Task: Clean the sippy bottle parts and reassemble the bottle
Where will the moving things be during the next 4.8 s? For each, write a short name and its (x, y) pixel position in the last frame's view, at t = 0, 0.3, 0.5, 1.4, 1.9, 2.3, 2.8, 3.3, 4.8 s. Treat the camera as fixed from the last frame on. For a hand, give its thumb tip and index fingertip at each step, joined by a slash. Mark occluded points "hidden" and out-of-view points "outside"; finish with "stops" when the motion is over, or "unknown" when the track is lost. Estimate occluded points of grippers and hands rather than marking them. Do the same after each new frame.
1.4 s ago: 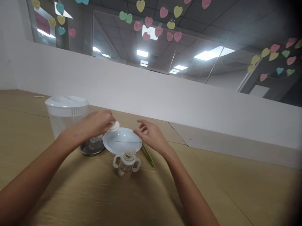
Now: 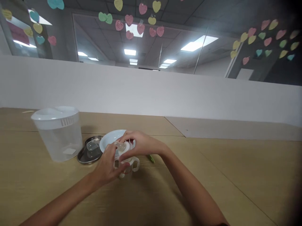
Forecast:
white screw collar with nipple: (123, 148) (124, 153) (124, 153) (128, 150) (126, 151) (126, 149) (127, 154) stops
left hand: (126, 158)/(124, 141) (126, 159)/(124, 145) (127, 163)/(124, 145) (130, 166)/(125, 144) (130, 166)/(125, 145) (131, 166)/(126, 147) (131, 166)/(127, 149) (130, 166)/(124, 151) (128, 165)/(126, 154)
right hand: (121, 158)/(118, 148) (123, 162)/(115, 155) (126, 161)/(117, 154) (133, 155)/(123, 151) (128, 158)/(120, 151) (118, 154)/(129, 149) (125, 148)/(129, 149) (129, 150)/(130, 151) (119, 160)/(124, 148)

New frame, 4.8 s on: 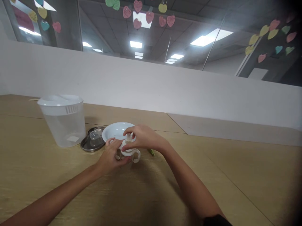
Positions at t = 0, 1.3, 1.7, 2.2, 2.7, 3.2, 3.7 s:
left hand: (129, 156)/(128, 146) (128, 156)/(126, 141) stops
right hand: (122, 149)/(126, 139) (119, 142)/(126, 138) (125, 148)/(123, 139) (127, 152)/(125, 141) (125, 152)/(126, 142) stops

